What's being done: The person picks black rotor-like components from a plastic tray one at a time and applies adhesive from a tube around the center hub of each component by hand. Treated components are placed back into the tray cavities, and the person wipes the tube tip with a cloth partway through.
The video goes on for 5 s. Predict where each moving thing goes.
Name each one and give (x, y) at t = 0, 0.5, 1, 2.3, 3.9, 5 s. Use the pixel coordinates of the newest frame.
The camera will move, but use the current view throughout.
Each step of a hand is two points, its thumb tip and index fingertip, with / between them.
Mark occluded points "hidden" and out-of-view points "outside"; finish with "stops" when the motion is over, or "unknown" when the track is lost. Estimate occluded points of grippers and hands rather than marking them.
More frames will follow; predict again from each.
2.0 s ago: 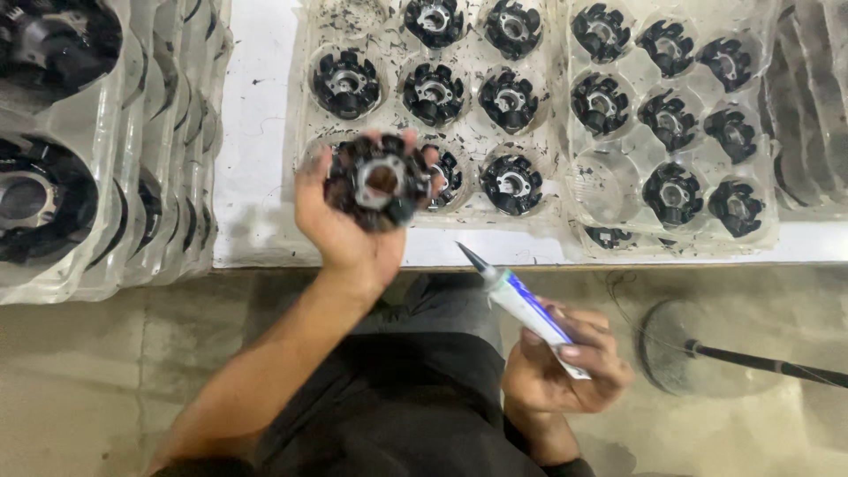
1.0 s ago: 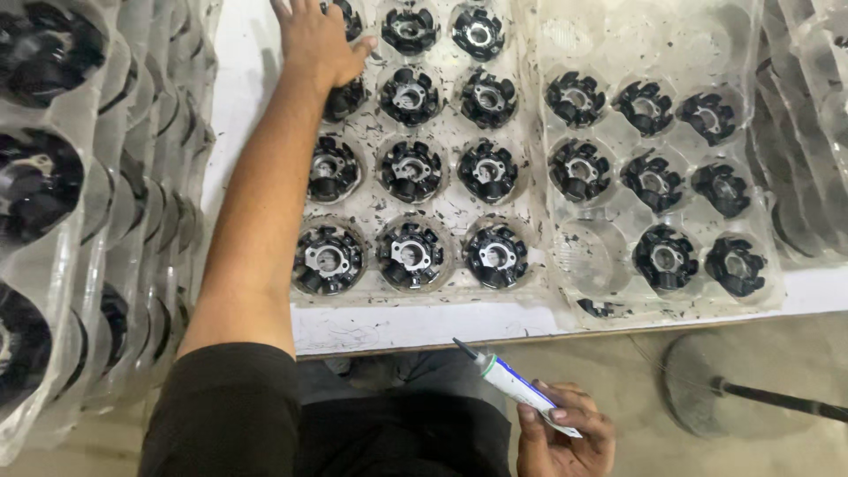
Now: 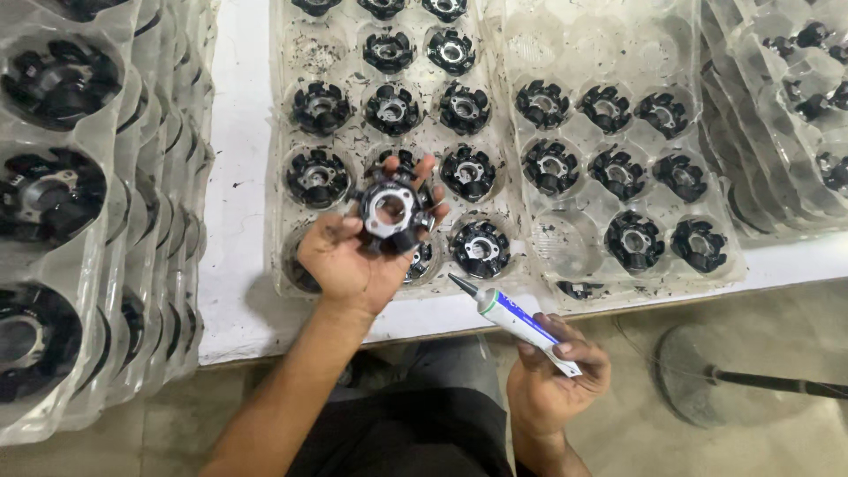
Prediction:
white and blue adhesive tube: (519, 323) (472, 381) (458, 380) (459, 376) (484, 331) (490, 345)
black rotor with metal hub: (391, 211) (364, 313) (351, 321) (360, 311) hidden (310, 68)
black rotor with metal hub: (392, 109) (392, 109) (392, 109) (392, 109) (392, 109) (348, 258)
left hand: (349, 221)/(397, 161) (332, 325)/(378, 277) (347, 337)/(383, 293) (308, 295)/(352, 268) unknown
right hand: (526, 339)/(561, 348) (478, 395)/(519, 411) (474, 384)/(490, 410) (468, 376)/(495, 408) (490, 343)/(522, 351) (501, 367)/(533, 363)

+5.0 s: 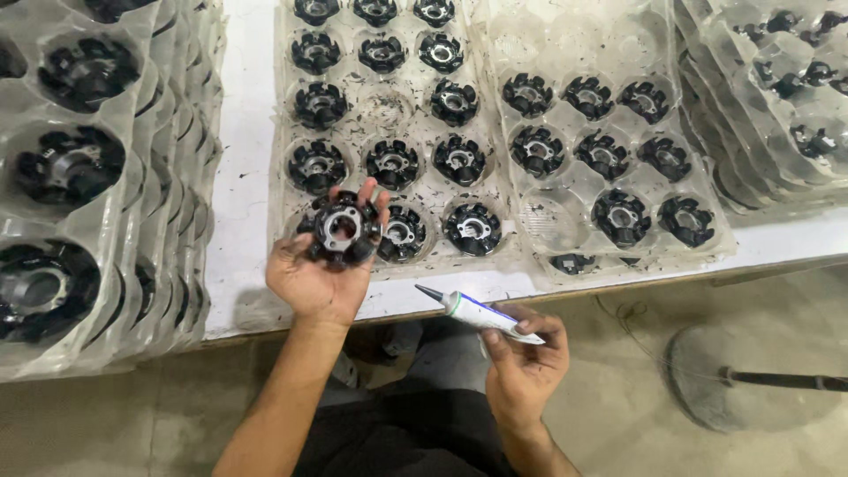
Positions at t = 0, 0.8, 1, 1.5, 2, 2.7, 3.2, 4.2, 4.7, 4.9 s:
white and blue adhesive tube: (482, 315) (439, 327) (439, 323) (441, 322) (443, 326) (457, 324) (521, 307) (552, 309) (532, 317) (514, 325)
black rotor with metal hub: (343, 229) (353, 263) (354, 263) (357, 259) (350, 265) (366, 273) (358, 219) (389, 105) stops
black rotor with metal hub: (382, 53) (382, 53) (382, 53) (382, 53) (382, 53) (382, 53) (382, 53) (410, 99) (432, 134) (396, 192)
left hand: (304, 234)/(341, 186) (333, 269)/(358, 231) (337, 267)/(361, 230) (332, 256)/(358, 223) (292, 259)/(326, 221) (316, 256)/(357, 234) (311, 191)/(354, 186) unknown
right hand: (494, 336)/(524, 330) (449, 334)/(472, 353) (463, 335)/(469, 351) (463, 337)/(470, 351) (459, 330)/(480, 347) (459, 326)/(491, 345) (518, 317)/(558, 334) (556, 318)/(585, 334) (532, 332)/(565, 339) (518, 341)/(551, 345)

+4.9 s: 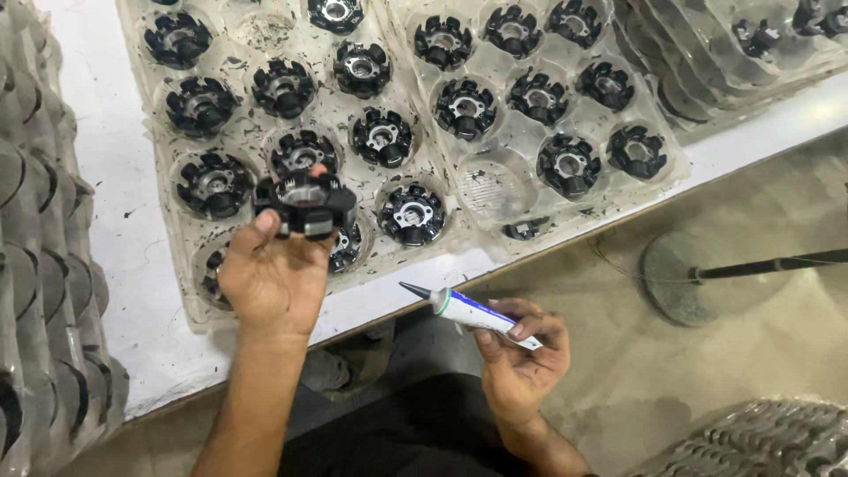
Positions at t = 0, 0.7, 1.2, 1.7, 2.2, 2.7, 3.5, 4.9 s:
white and blue adhesive tube: (476, 315) (456, 350) (435, 344) (431, 344) (438, 364) (429, 367) (441, 358) (442, 265)
black rotor with metal hub: (305, 203) (307, 285) (307, 308) (310, 310) (308, 318) (308, 315) (298, 325) (240, 121)
left hand: (265, 214)/(279, 166) (249, 285)/(279, 217) (278, 306)/(307, 264) (297, 305)/(321, 266) (313, 331)/(329, 281) (310, 330)/(330, 282) (243, 333)/(281, 273) (161, 102)/(227, 91)
right hand: (483, 332)/(517, 329) (459, 365)/(500, 371) (439, 360)/(478, 362) (436, 359)/(471, 360) (443, 362)/(476, 386) (439, 376)/(457, 395) (447, 361)/(477, 388) (445, 279)/(472, 286)

